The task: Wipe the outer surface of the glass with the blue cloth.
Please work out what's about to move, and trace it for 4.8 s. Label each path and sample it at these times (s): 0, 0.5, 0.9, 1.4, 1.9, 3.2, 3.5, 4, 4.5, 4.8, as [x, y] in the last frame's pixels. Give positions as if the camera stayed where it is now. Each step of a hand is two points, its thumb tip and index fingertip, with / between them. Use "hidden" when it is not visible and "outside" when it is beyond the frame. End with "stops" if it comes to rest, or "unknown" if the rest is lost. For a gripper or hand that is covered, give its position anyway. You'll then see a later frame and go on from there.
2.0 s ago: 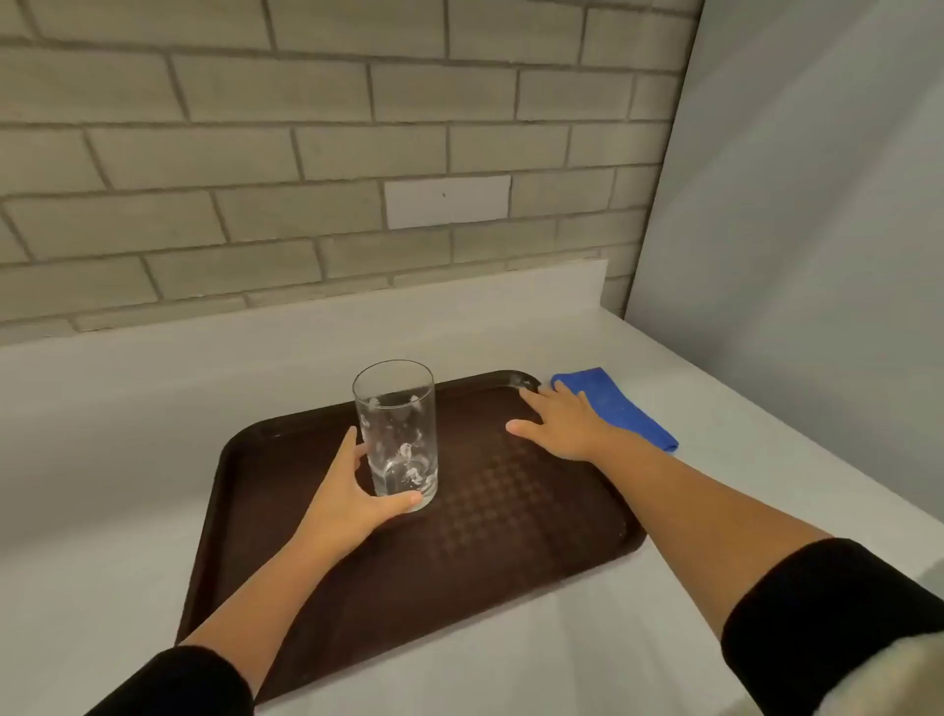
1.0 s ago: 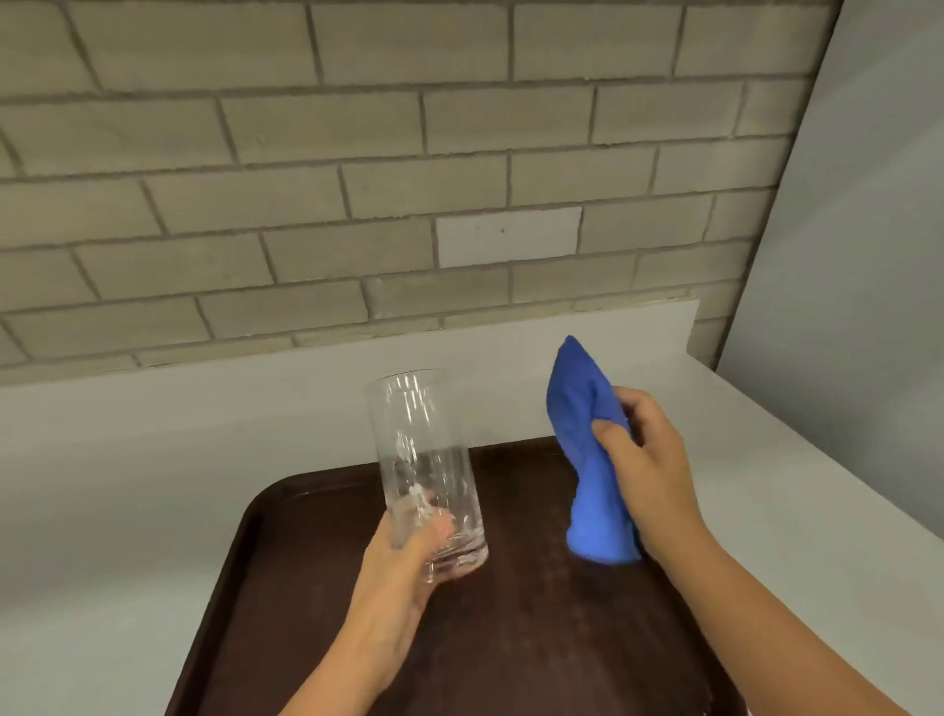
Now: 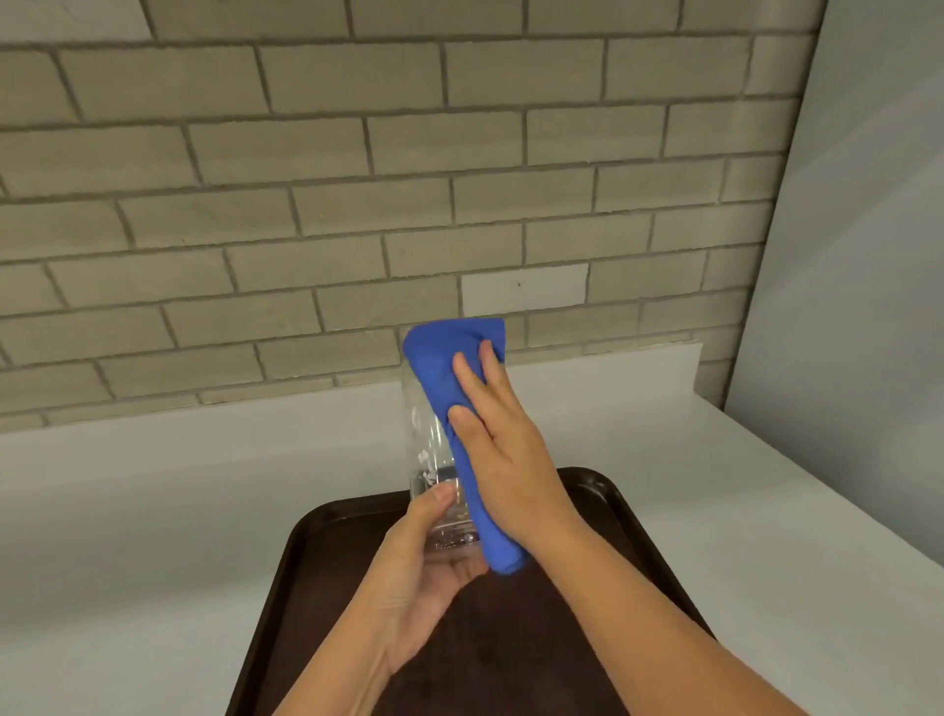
clear drinking glass: [440, 450] [489, 462] [484, 483] [461, 460] [435, 415] [498, 370] [441, 353] [431, 356] [479, 378] [463, 370]
blue cloth: [460, 431] [434, 478] [423, 487] [451, 389] [471, 406] [516, 461] [484, 444] [491, 366] [518, 415] [496, 434]
left hand: [462, 498]/[494, 489] [483, 522]/[469, 503] [491, 528]/[489, 506] [484, 484]/[488, 491] [467, 458]/[489, 458] [510, 401]/[461, 322] [482, 360]/[418, 334] [440, 352]/[470, 355] [469, 345]/[446, 350] [484, 366]/[468, 368]
right hand: [453, 400]/[460, 339] [470, 514]/[424, 496] [455, 517]/[422, 513] [479, 395]/[447, 382] [475, 365]/[470, 325] [536, 395]/[495, 385] [487, 399]/[499, 342] [479, 303]/[472, 267] [527, 342]/[530, 308] [501, 375]/[526, 312]

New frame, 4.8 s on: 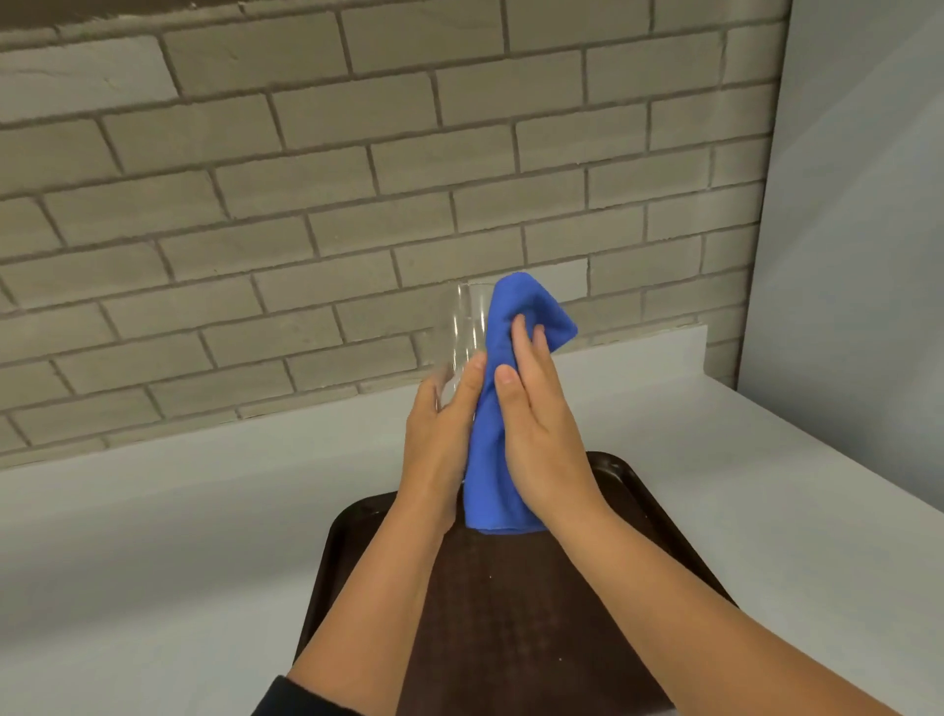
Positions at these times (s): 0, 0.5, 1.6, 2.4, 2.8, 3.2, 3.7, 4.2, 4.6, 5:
clear drinking glass: [472, 362] [447, 398] [414, 424] [445, 428] [425, 397] [448, 401] [455, 432] [478, 410] [465, 394] [410, 406]
blue cloth: [496, 402] [498, 428] [450, 471] [451, 398] [458, 460] [482, 386] [455, 384] [514, 468] [497, 452] [432, 410]
left hand: [488, 354]/[477, 361] [437, 379]/[482, 384] [403, 393]/[458, 402] [429, 372]/[473, 375] [422, 369]/[476, 383] [432, 379]/[489, 388] [449, 384]/[494, 383] [467, 385]/[492, 398] [457, 375]/[432, 358] [414, 369]/[443, 374]
right hand: [503, 361]/[521, 305] [492, 376]/[480, 339] [443, 447]/[449, 379] [446, 377]/[439, 321] [454, 443]/[459, 373] [474, 338]/[474, 295] [454, 367]/[446, 312] [518, 414]/[504, 395] [503, 398]/[508, 360] [437, 389]/[434, 327]

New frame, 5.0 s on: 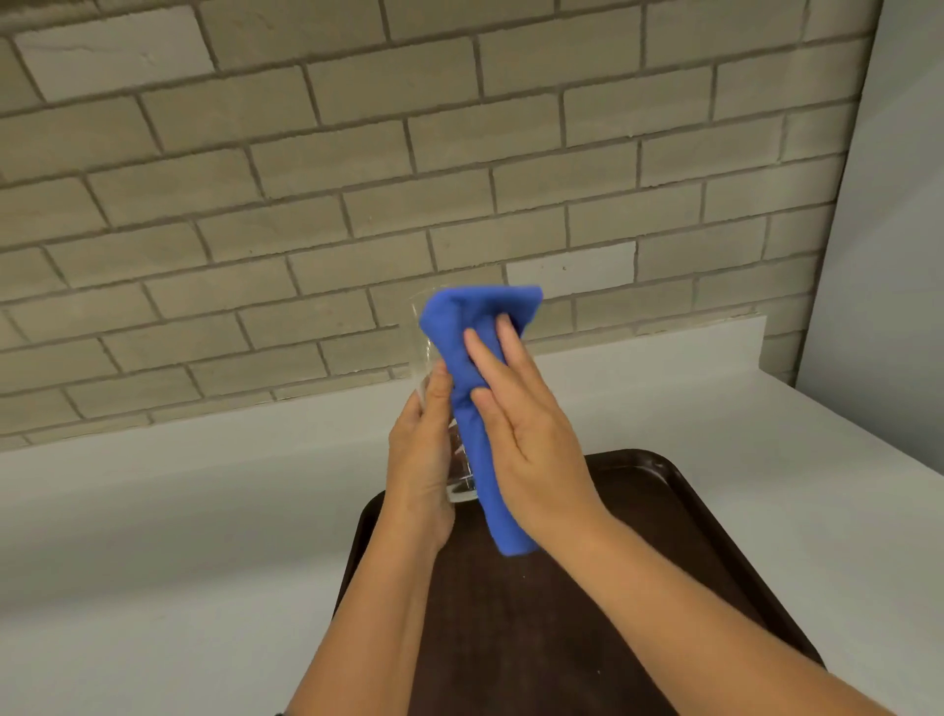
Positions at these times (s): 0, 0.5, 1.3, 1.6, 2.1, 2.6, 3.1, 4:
clear drinking glass: [447, 399] [439, 383] [450, 408] [466, 372] [506, 372] [474, 367] [477, 368] [448, 381]
blue cloth: [472, 406] [479, 424] [465, 397] [505, 343] [537, 460] [506, 447] [517, 345] [508, 477]
left hand: [452, 359]/[483, 365] [430, 353]/[485, 358] [437, 359]/[498, 358] [427, 344]/[505, 347] [473, 334]/[455, 328] [528, 362]/[458, 348] [498, 384]/[522, 355] [459, 386]/[487, 380]
right hand: [478, 383]/[478, 315] [484, 392]/[480, 328] [464, 389]/[458, 312] [502, 282]/[474, 286] [554, 387]/[512, 392] [508, 384]/[519, 329] [507, 281]/[497, 262] [499, 416]/[496, 356]

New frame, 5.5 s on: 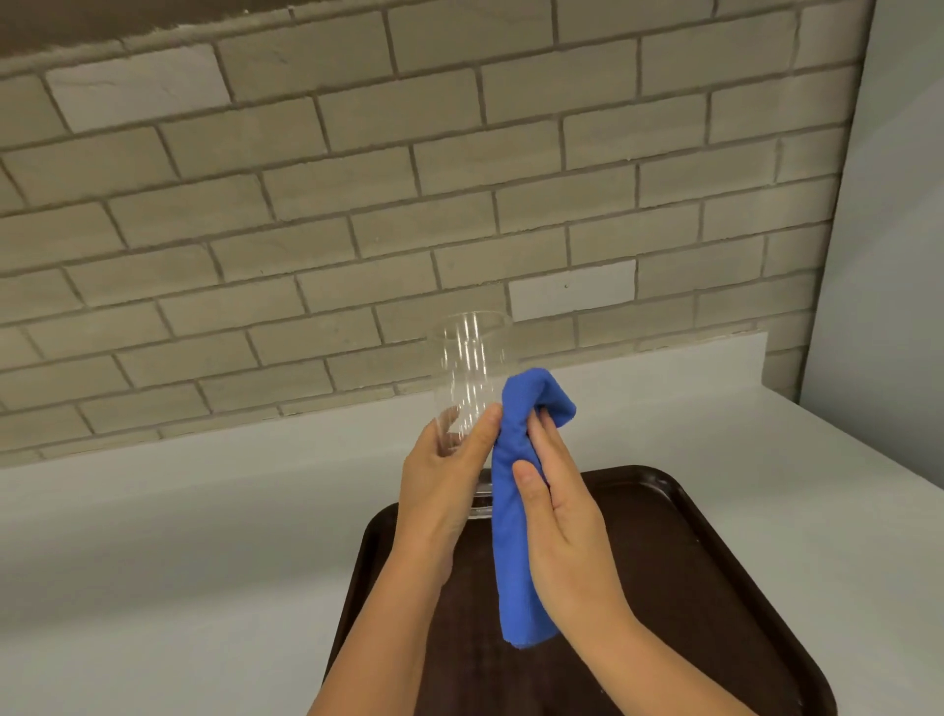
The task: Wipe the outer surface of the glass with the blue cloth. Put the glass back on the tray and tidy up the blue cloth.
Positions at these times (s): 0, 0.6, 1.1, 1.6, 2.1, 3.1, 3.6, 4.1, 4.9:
clear drinking glass: [472, 406] [447, 386] [487, 417] [515, 519] [525, 530] [534, 532] stops
blue cloth: [515, 499] [496, 366] [606, 487] [730, 448] [703, 449] [686, 426] [747, 463] [871, 564] [780, 557]
left hand: [504, 411]/[480, 402] [476, 376]/[491, 374] [529, 428]/[463, 388] [566, 551]/[501, 494] [579, 561]/[485, 493] [684, 348]/[685, 326] [750, 396]/[699, 386] [799, 469]/[791, 471] [698, 469]/[687, 477]
right hand: [506, 461]/[518, 404] [485, 308]/[464, 289] [613, 421]/[582, 435] [764, 385]/[722, 391] [728, 386]/[695, 395] [739, 345]/[729, 338] [798, 372]/[797, 367] [867, 458]/[856, 458] [753, 480]/[763, 469]

